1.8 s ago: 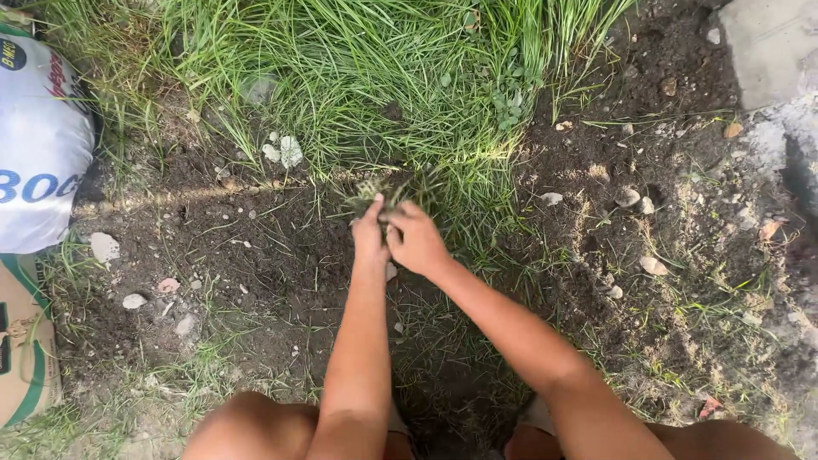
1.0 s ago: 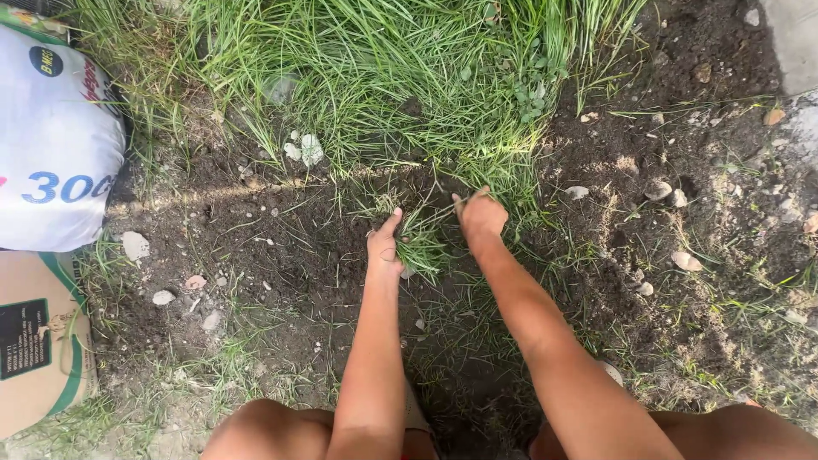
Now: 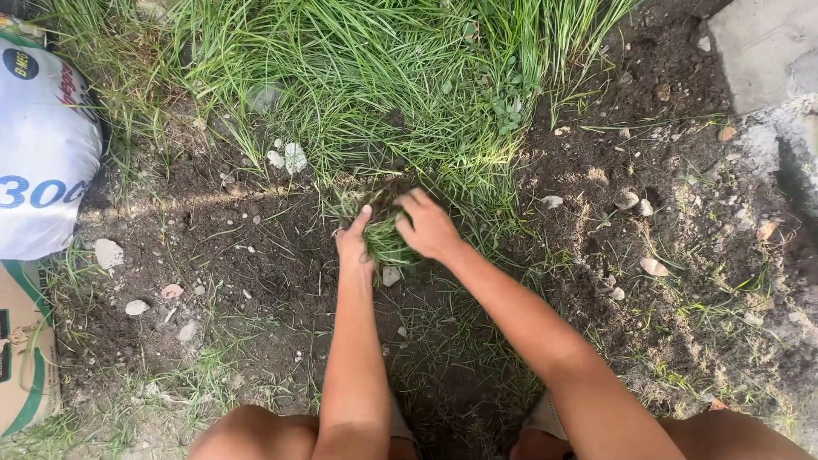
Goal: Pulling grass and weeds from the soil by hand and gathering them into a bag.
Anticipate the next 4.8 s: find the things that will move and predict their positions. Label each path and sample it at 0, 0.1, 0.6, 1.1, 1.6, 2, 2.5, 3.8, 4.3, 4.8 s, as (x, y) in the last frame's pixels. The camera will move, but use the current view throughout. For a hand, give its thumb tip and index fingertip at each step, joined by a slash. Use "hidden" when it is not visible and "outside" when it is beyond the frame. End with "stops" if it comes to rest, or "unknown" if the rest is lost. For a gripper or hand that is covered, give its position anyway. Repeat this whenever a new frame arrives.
bunch of grass and weeds: (381, 230) (377, 231) (394, 237) (400, 216) (386, 238) (396, 241) (387, 207) (380, 205) (391, 223) (383, 228)
left hand: (368, 208)/(362, 207) (358, 210)/(354, 206) (379, 213)/(380, 211) (380, 210)/(391, 213) (368, 206)/(367, 204) (385, 212)/(361, 222) (375, 204)/(378, 206) (366, 197)/(366, 192) (369, 193)/(370, 196) (363, 197)/(364, 198)
right hand: (400, 227)/(395, 208) (422, 201)/(427, 175) (444, 187)/(445, 184) (395, 244)/(393, 227) (455, 192)/(460, 166) (456, 187)/(460, 185) (380, 238)/(383, 228) (387, 218)/(385, 201) (470, 195)/(470, 172) (455, 193)/(458, 193)

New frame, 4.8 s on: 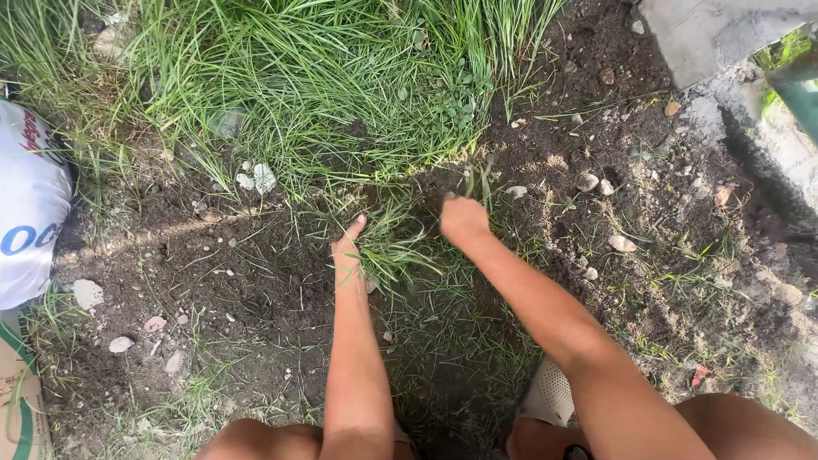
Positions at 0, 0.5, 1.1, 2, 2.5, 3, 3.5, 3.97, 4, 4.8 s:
bunch of grass and weeds: (383, 247) (377, 244) (394, 249) (371, 209) (369, 238) (377, 244) (372, 238) (382, 240) (382, 240) (358, 248)
left hand: (360, 219)/(362, 219) (355, 217)/(361, 220) (369, 219)/(373, 219) (360, 211)/(375, 211) (329, 215)/(342, 210) (340, 214)/(347, 213) (338, 208)/(345, 208) (348, 208)/(356, 209) (347, 209)/(355, 209) (328, 224)/(334, 218)
right hand: (453, 204)/(456, 203) (396, 231)/(392, 215) (470, 218)/(480, 205) (388, 227)/(382, 216) (444, 240)/(440, 215) (431, 229)/(462, 206) (444, 242)/(478, 223) (456, 241)/(462, 240) (455, 240)/(463, 240) (429, 244)/(435, 216)

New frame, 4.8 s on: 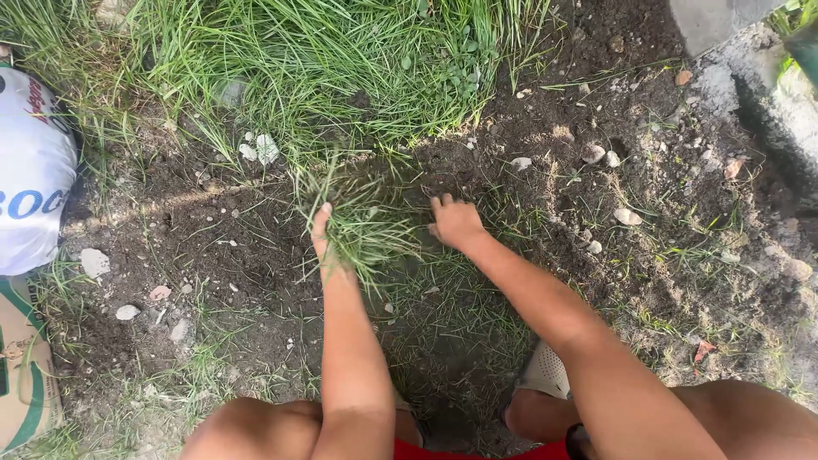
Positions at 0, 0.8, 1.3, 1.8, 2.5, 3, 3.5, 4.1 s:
bunch of grass and weeds: (359, 230) (356, 240) (344, 218) (349, 242) (353, 244) (337, 222) (358, 230) (376, 239)
left hand: (329, 205)/(336, 199) (322, 214)/(331, 212) (345, 212)/(358, 208) (308, 221)/(318, 213) (314, 220)/(324, 217) (334, 221)/(350, 214) (320, 209)/(331, 202) (344, 213)/(356, 210)
right hand: (431, 229)/(439, 200) (446, 215)/(451, 210) (349, 244)/(350, 226) (418, 214)/(408, 197) (445, 220)/(441, 213) (344, 239)/(344, 233) (420, 179)/(408, 158) (430, 171)/(439, 158)

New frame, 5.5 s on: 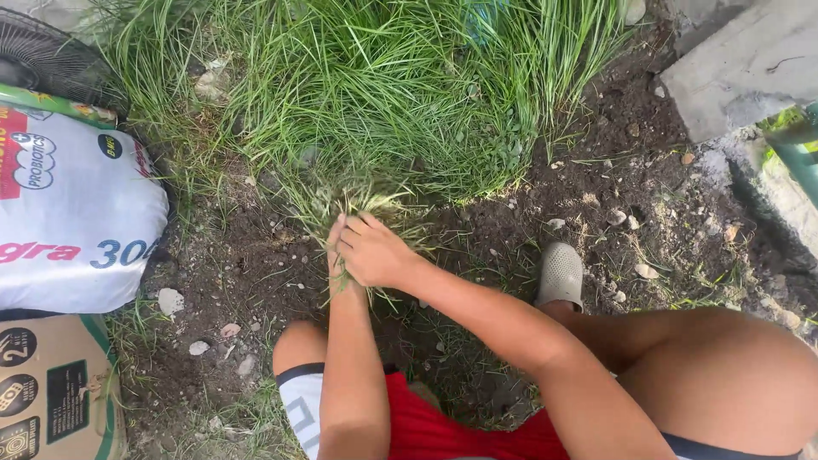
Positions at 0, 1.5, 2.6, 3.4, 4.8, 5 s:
bunch of grass and weeds: (355, 220) (359, 257) (358, 246) (363, 249) (363, 252) (372, 248)
left hand: (329, 215)/(345, 210) (337, 241)/(348, 241) (330, 237)/(341, 237) (333, 236)/(341, 239) (332, 235)/(338, 236) (340, 230)/(346, 233)
right hand: (349, 260)/(343, 242) (418, 206)/(425, 196) (427, 204)/(424, 184) (431, 216)/(434, 220) (441, 217)/(444, 217) (439, 214)/(439, 215)

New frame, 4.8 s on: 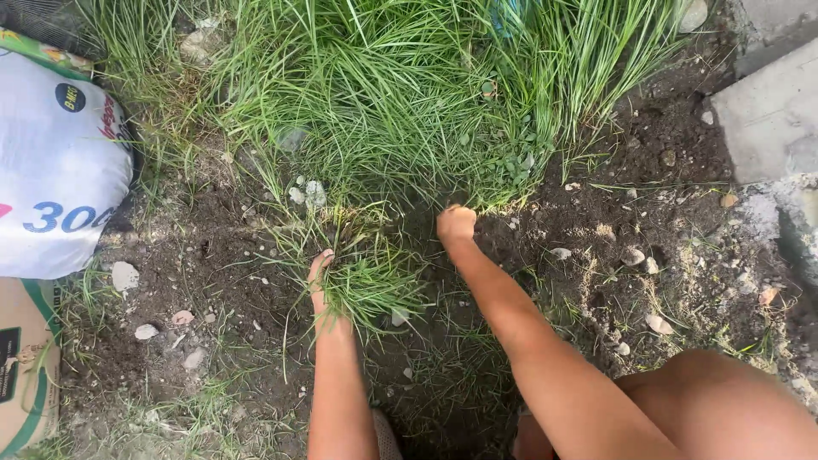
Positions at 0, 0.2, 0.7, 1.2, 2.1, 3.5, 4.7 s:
bunch of grass and weeds: (362, 272) (373, 267) (382, 267) (380, 266) (395, 264) (394, 269) (389, 273)
left hand: (326, 252)/(332, 251) (335, 246)/(342, 248) (347, 244)/(353, 246) (348, 244)/(355, 250) (361, 242)/(370, 241) (368, 245)/(377, 243) (351, 256)/(359, 257)
right hand: (449, 223)/(452, 223) (448, 222)/(448, 222) (455, 202)/(458, 184) (462, 203)/(465, 201) (421, 216)/(416, 205) (387, 252)/(392, 251) (452, 200)/(442, 185)

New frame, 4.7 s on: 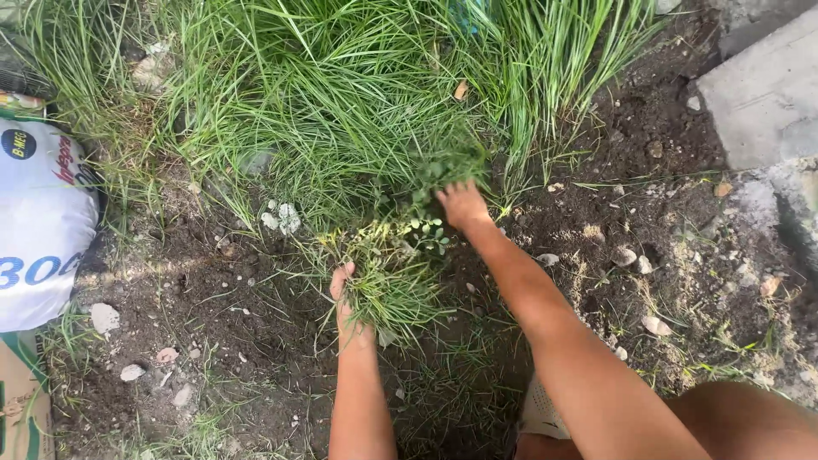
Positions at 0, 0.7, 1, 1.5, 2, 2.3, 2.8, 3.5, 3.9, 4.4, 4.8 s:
bunch of grass and weeds: (386, 281) (393, 278) (396, 274) (373, 252) (380, 273) (384, 277) (392, 276) (362, 260) (348, 264) (360, 260) (365, 264)
left hand: (347, 265)/(355, 266) (358, 260)/(367, 259) (361, 255)/(367, 257) (320, 257)/(339, 250) (335, 265)/(345, 271) (345, 266)/(355, 270) (356, 265)/(366, 270) (327, 269)/(338, 252) (347, 265)/(338, 256) (318, 256)/(332, 244) (319, 252)/(334, 241)
right hand: (448, 203)/(438, 189) (458, 192)/(462, 187) (458, 219)/(461, 215) (348, 281)/(347, 268) (425, 210)/(419, 194) (459, 207)/(453, 182) (463, 209)/(467, 201) (346, 267)/(352, 263) (359, 285)/(348, 264) (455, 203)/(449, 184) (473, 202)/(482, 194)

